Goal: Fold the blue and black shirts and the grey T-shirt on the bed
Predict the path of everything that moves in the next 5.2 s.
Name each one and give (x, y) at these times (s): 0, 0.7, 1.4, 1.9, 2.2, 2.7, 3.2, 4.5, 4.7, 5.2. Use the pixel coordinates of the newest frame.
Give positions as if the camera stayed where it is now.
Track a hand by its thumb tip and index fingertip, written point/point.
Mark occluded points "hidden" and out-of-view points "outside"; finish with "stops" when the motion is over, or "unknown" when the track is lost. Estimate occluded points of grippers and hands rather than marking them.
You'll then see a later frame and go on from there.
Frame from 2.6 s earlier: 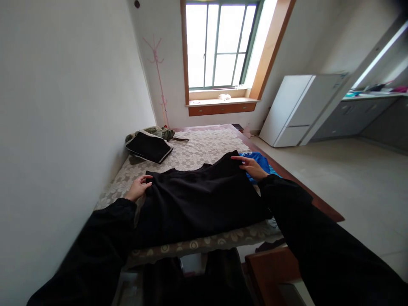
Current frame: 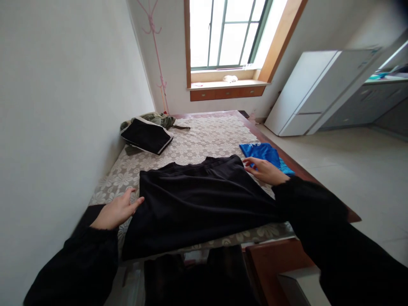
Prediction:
left hand: (143, 196)/(138, 190) (151, 170)/(150, 171) (149, 167)/(147, 163) (153, 222)/(146, 205) (136, 229)/(128, 224) (134, 234)/(125, 229) (131, 242)/(121, 238) (127, 220)/(127, 218) (147, 180)/(145, 174) (148, 169)/(146, 170)
right hand: (244, 167)/(240, 163) (233, 156)/(234, 156) (235, 154)/(232, 149) (259, 192)/(259, 184) (265, 198)/(268, 200) (270, 204)/(275, 209) (281, 216)/(283, 218) (270, 184)/(269, 184) (241, 162)/(241, 157) (242, 157)/(243, 157)

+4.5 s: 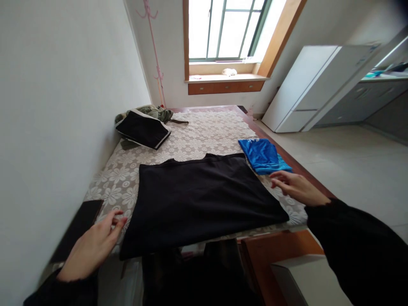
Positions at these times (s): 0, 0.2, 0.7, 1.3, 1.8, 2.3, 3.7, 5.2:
left hand: (125, 218)/(124, 216) (145, 176)/(143, 171) (146, 166)/(144, 166) (144, 165)/(142, 160) (173, 203)/(173, 187) (187, 216)/(188, 196) (181, 165)/(177, 158) (168, 167)/(164, 160)
right hand: (268, 181)/(267, 181) (240, 159)/(239, 154) (241, 154)/(242, 154) (238, 149)/(239, 144) (214, 189)/(212, 173) (203, 213)/(196, 195) (182, 167)/(182, 159) (226, 158)/(229, 150)

